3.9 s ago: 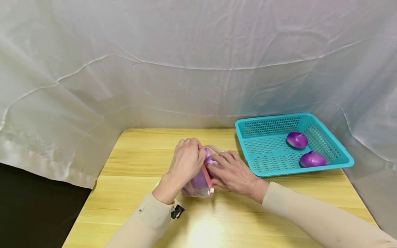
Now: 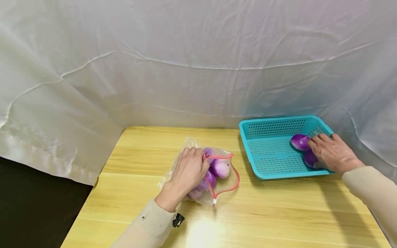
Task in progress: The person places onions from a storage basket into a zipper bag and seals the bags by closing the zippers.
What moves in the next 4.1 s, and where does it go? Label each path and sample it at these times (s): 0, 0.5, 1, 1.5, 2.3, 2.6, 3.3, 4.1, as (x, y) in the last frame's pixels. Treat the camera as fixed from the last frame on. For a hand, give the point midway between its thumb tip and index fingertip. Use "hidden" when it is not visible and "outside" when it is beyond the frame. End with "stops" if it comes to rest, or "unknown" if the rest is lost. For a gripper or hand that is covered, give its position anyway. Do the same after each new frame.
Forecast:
purple onion: (313, 158) (311, 155) (309, 152) (308, 151) (309, 145) (306, 141) (299, 134) (280, 133)
right hand: (314, 150) (314, 153) (313, 153) (310, 151) (312, 147) (308, 145) (303, 135) (282, 135)

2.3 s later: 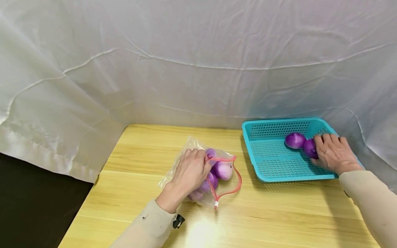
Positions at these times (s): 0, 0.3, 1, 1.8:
purple onion: (313, 148) (311, 144) (304, 136) (285, 135)
right hand: (316, 150) (312, 148) (307, 138) (286, 138)

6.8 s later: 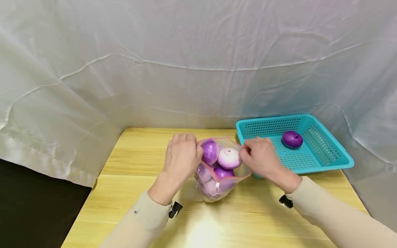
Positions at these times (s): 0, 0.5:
clear zipper bag with red seal: (218, 171) (228, 172)
right hand: (248, 153) (250, 145)

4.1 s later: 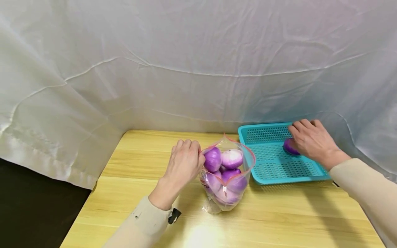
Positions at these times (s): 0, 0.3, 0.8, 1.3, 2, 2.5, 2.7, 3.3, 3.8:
right hand: (294, 136) (299, 137) (298, 138) (298, 141) (299, 142) (297, 143) (296, 144) (293, 149) (290, 146)

